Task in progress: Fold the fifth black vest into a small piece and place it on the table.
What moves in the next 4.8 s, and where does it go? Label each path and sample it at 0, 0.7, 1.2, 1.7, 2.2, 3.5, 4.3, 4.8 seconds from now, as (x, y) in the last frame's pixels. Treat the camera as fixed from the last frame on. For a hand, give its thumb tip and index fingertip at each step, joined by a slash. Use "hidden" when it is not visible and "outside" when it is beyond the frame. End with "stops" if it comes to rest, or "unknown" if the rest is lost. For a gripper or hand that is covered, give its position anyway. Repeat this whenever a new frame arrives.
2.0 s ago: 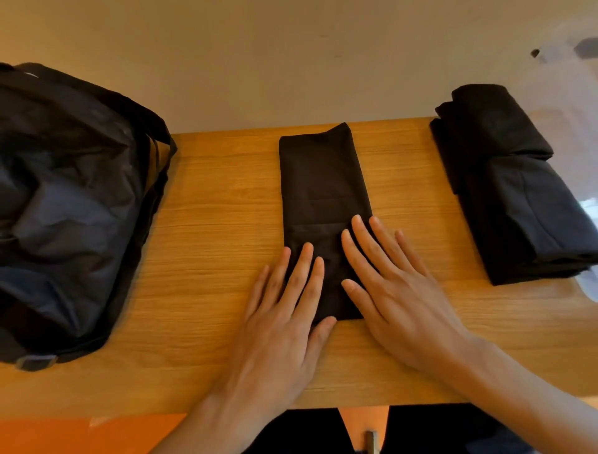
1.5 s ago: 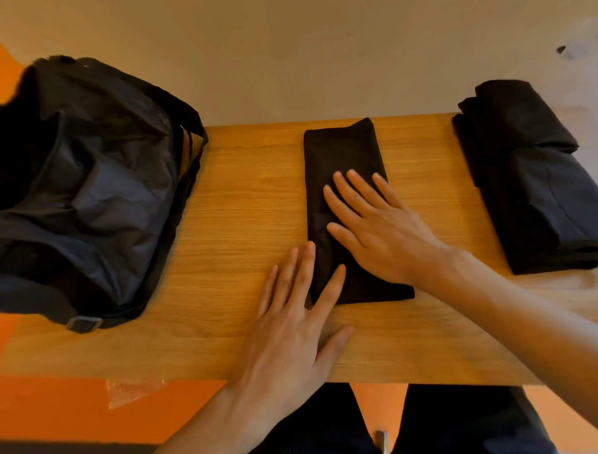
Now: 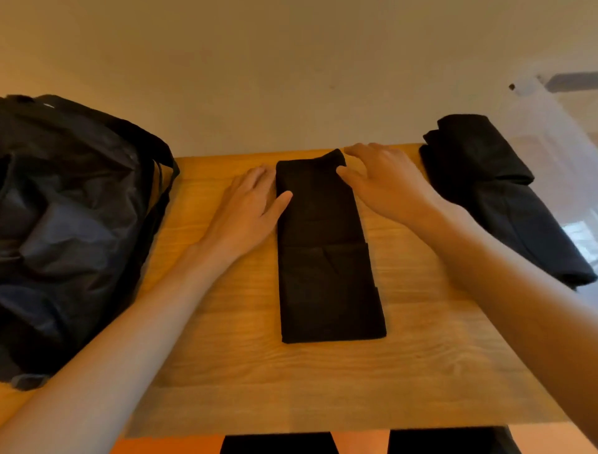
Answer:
black vest: (325, 248) (324, 252) (324, 250) (324, 247) (327, 267) (326, 267) (327, 268) (324, 274)
left hand: (287, 191)/(273, 165) (293, 167)/(281, 152) (300, 177)/(299, 161) (297, 167)/(296, 153) (294, 228)/(300, 208) (273, 201)/(290, 189) (273, 209)/(277, 184) (294, 210)/(297, 198)
right hand: (341, 167)/(347, 147) (326, 163)/(337, 154) (322, 170)/(327, 164) (331, 162)/(335, 151) (350, 230)/(338, 215) (366, 239)/(340, 234) (340, 193)/(334, 172) (287, 248)/(298, 224)

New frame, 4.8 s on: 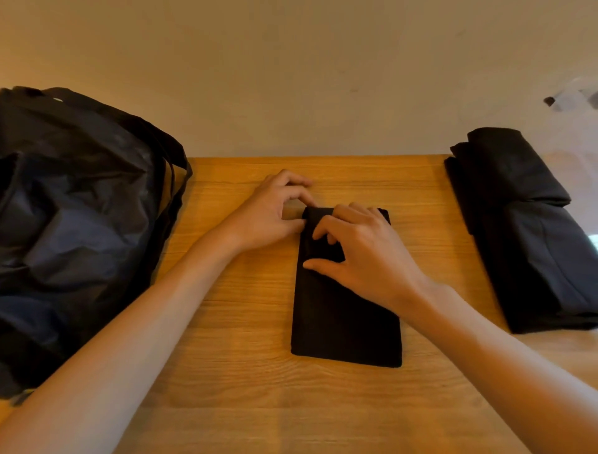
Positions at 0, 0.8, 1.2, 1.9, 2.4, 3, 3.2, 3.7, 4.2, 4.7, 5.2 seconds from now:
black vest: (344, 292) (328, 284) (337, 278) (339, 280) (335, 278) (340, 292) (338, 302) (335, 314) (338, 312) (330, 316) (335, 316)
left hand: (313, 221)/(317, 208) (292, 203)/(319, 193) (335, 242)/(340, 192) (324, 245)/(340, 205) (318, 215)/(319, 203) (305, 252)/(301, 242) (293, 285)/(300, 276) (277, 323)/(294, 317) (337, 329)/(324, 253) (315, 354)/(312, 284) (318, 338)/(332, 286)
right hand: (307, 263)/(318, 237) (314, 241)/(309, 234) (359, 242)/(370, 201) (370, 238)/(362, 201) (361, 219)/(376, 214) (371, 257)/(369, 242) (370, 303)/(367, 284) (370, 350)/(358, 325) (358, 298)/(353, 244) (356, 313)/(355, 254) (355, 327)/(344, 273)

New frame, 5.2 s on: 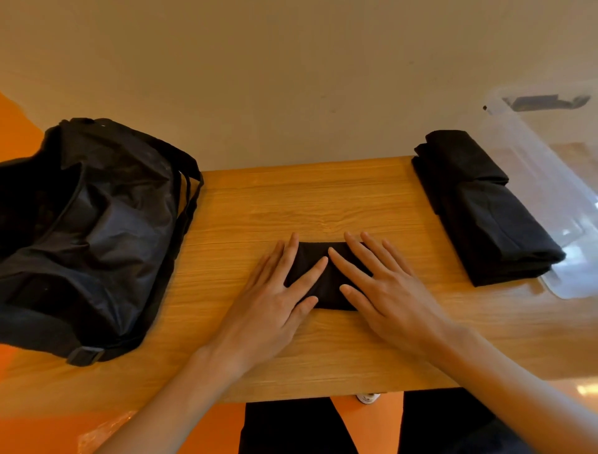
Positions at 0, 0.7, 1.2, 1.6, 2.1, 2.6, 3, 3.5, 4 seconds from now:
black vest: (327, 275) (350, 274) (343, 273) (346, 283) (408, 265) (518, 193) (525, 197) (522, 212) (522, 212)
left hand: (315, 296)/(323, 254) (335, 267)/(319, 224) (333, 263)/(314, 216) (336, 276)/(331, 255) (389, 264)/(378, 216) (488, 172)/(493, 143) (500, 176)/(516, 157) (505, 182)/(505, 158) (479, 208)/(497, 181)
right hand: (344, 284)/(333, 245) (371, 273)/(370, 228) (353, 264)/(369, 223) (357, 281)/(371, 260) (426, 256)/(442, 234) (515, 230)/(571, 190) (514, 232)/(560, 195) (503, 245)/(540, 213) (492, 253)/(516, 221)

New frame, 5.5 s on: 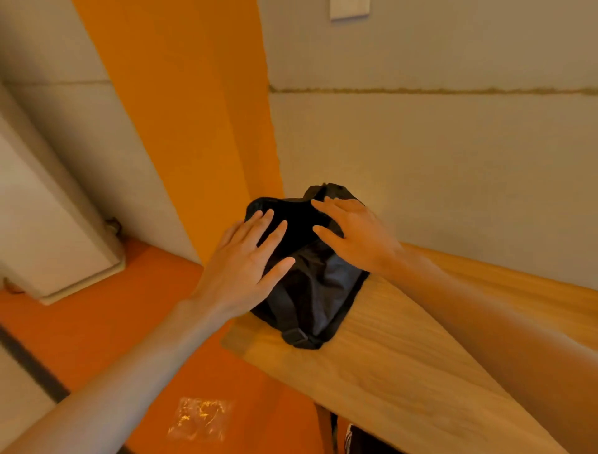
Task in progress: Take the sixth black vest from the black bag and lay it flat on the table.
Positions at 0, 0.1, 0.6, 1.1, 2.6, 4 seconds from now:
black vest: hidden hidden hidden (290, 246) (306, 192) outside
left hand: (294, 255)/(285, 218) (291, 263)/(276, 220) (284, 283)/(280, 248) (289, 284)/(281, 254) (284, 132)/(288, 139) outside
right hand: (316, 227)/(314, 198) (299, 232)/(291, 211) (298, 244)/(290, 235) (309, 244)/(308, 253) (338, 142)/(336, 149) outside

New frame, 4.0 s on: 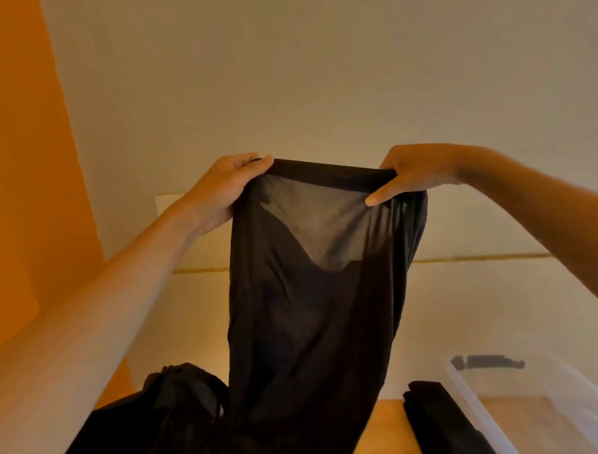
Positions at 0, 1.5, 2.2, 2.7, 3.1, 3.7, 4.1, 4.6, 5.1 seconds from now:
black vest: (316, 314) (313, 318) (310, 296) (316, 292) outside outside outside outside outside
left hand: (275, 161)/(275, 176) (219, 206)/(210, 222) (212, 201)/(213, 206) (215, 205)/(205, 201) outside (285, 429)/(290, 421) (317, 412)/(311, 403) (323, 410)/(316, 403) (322, 389)/(315, 392)
right hand: (363, 202)/(386, 207) (398, 190)/(390, 203) (410, 164)/(400, 164) (425, 173)/(419, 176) (447, 377)/(456, 394) (370, 419)/(365, 417) (361, 405)/(373, 395) (364, 392)/(363, 382) (379, 396)/(357, 360)

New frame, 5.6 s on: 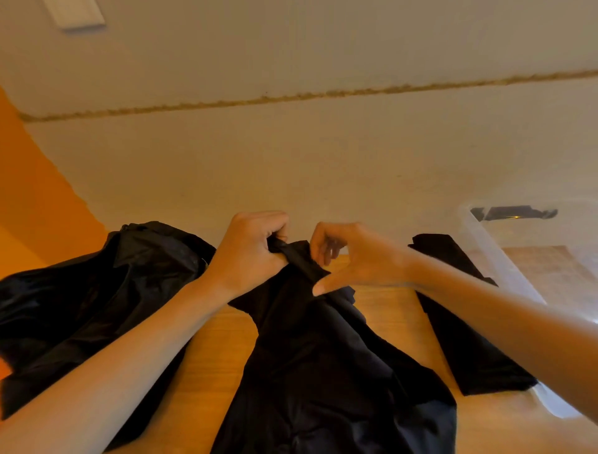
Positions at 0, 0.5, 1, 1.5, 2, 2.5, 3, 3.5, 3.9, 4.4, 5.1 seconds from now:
black vest: (332, 379) (323, 391) (327, 367) (327, 352) (332, 346) (332, 344) (333, 353) (333, 344) (332, 342) (337, 272) (320, 72)
left hand: (284, 248)/(270, 248) (273, 253)/(241, 248) (198, 215)/(180, 231) (206, 192)/(196, 209) (213, 179)/(232, 201) (216, 192)/(228, 202) (227, 205)/(233, 206) (238, 228)/(236, 221) (208, 210)/(212, 197) (181, 81)/(190, 65) outside
right hand: (312, 284)/(313, 261) (294, 293)/(315, 288) (351, 248)/(372, 248) (388, 187)/(390, 200) (424, 186)/(426, 163) (403, 198)/(392, 198) (396, 197)/(385, 177) (407, 171)/(412, 119) (412, 156)/(412, 111) (448, 33)/outside outside

